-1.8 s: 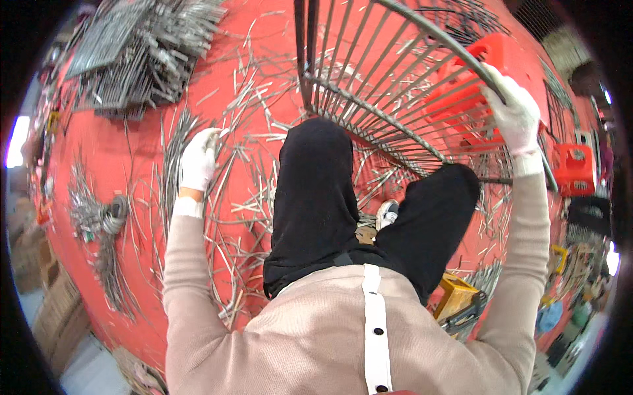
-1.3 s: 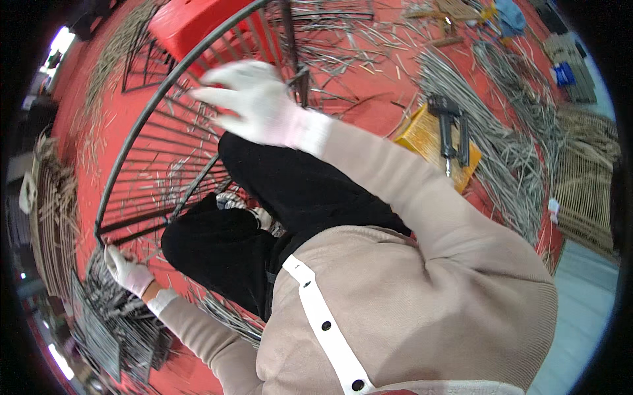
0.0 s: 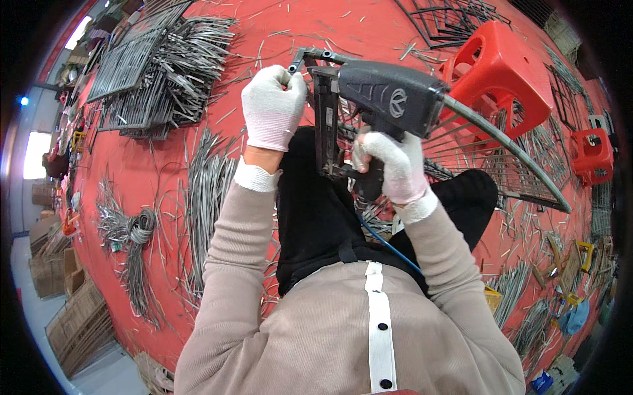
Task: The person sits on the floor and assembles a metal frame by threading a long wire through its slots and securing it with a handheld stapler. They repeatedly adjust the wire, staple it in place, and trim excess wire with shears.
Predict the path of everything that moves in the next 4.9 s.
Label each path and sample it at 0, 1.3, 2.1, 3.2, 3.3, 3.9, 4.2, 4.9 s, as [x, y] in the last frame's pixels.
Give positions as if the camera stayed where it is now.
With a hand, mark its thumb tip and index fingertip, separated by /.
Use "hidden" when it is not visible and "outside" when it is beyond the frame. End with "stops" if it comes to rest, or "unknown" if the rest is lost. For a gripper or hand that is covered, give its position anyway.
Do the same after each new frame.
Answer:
slatted metal frame: [440, 138] [395, 126] [441, 128] [407, 67] [408, 74] [478, 103] [453, 170] [446, 145]
black pneumatic staple gun: [381, 104] [443, 109] [501, 323] [501, 323] [501, 323] [501, 323] [491, 314] [561, 261]
long flat gray wicker strip: hidden hidden hidden [415, 112] [405, 134] [428, 209] [420, 202] [410, 199]
left hand: [297, 72]/[286, 88] [301, 61]/[292, 73] [294, 47]/[298, 56] [307, 124]/[308, 126] [313, 127]/[313, 129] [462, 178]/[459, 166] [466, 176]/[458, 164] [470, 186]/[466, 173]
right hand: [364, 134]/[361, 136] [430, 135]/[432, 159] [505, 255]/[521, 249] [467, 106]/[472, 95] [458, 127]/[466, 116] [481, 279]/[494, 272] [478, 316]/[491, 318] [537, 279]/[537, 272]

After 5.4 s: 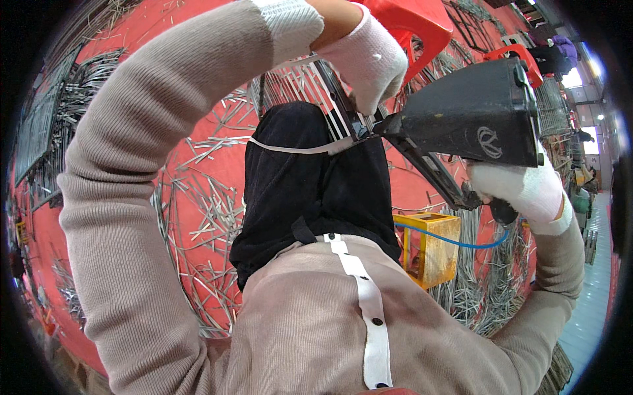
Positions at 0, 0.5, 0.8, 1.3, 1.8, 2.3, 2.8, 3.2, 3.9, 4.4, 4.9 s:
slatted metal frame: [321, 89] [321, 89] [323, 85] [298, 52] [309, 25] [310, 20] [287, 15] [293, 15] [296, 18] [293, 6] [303, 11]
black pneumatic staple gun: [470, 128] [460, 123] [462, 126] [470, 219] [458, 244] stops
long flat gray wicker strip: [300, 151] [294, 150] [299, 150] [288, 51] [291, 19] [331, 98] [312, 34] [331, 96] [326, 38] [324, 15] [320, 59]
left hand: [367, 118]/[361, 101] [368, 124]/[363, 107] [379, 91]/[370, 76] [355, 137]/[351, 126] [334, 85]/[336, 69] [317, 89]/[329, 70] [320, 91]/[319, 65] [335, 82]/[324, 75] [330, 86]/[332, 69] [328, 85]/[313, 82] [312, 83]/[296, 82]
right hand: [477, 174]/[475, 173] [470, 168]/[467, 161] [472, 174]/[466, 164] [461, 225]/[464, 218] [426, 183]/[434, 171] [336, 115]/[326, 127] [305, 1]/[295, 23] [337, 98]/[335, 94] [332, 14]/[319, 31] [315, 104]/[332, 106] [350, 74]/[343, 86]

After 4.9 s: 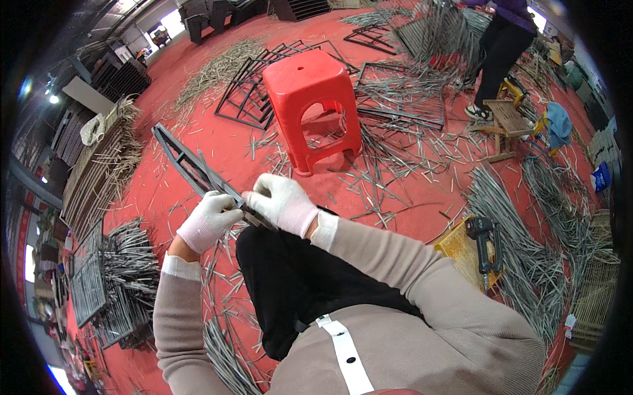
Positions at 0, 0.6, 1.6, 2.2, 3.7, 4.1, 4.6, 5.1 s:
slatted metal frame: [203, 178] [213, 182] [190, 182] [192, 192] [207, 193] [225, 185] [234, 199] [219, 208]
black pneumatic staple gun: [483, 242] [483, 242] [401, 174] [251, 159] [486, 224] [489, 251] stops
long flat gray wicker strip: [232, 197] [263, 244] [259, 203] [271, 180] [190, 154] [180, 168] [180, 214] [157, 230]
left hand: [239, 214]/[234, 217] [231, 218]/[226, 218] [236, 185]/[234, 186] [230, 187]/[233, 187] [212, 202]/[216, 216] [201, 207]/[213, 219] [201, 231]/[190, 223] [187, 260]/[169, 250]
right hand: [250, 197]/[257, 204] [343, 201]/[340, 188] [408, 190]/[413, 195] [285, 170]/[289, 175] [484, 240]/[486, 234] [461, 240]/[467, 224] [418, 255]/[416, 253] [395, 256]/[398, 255]

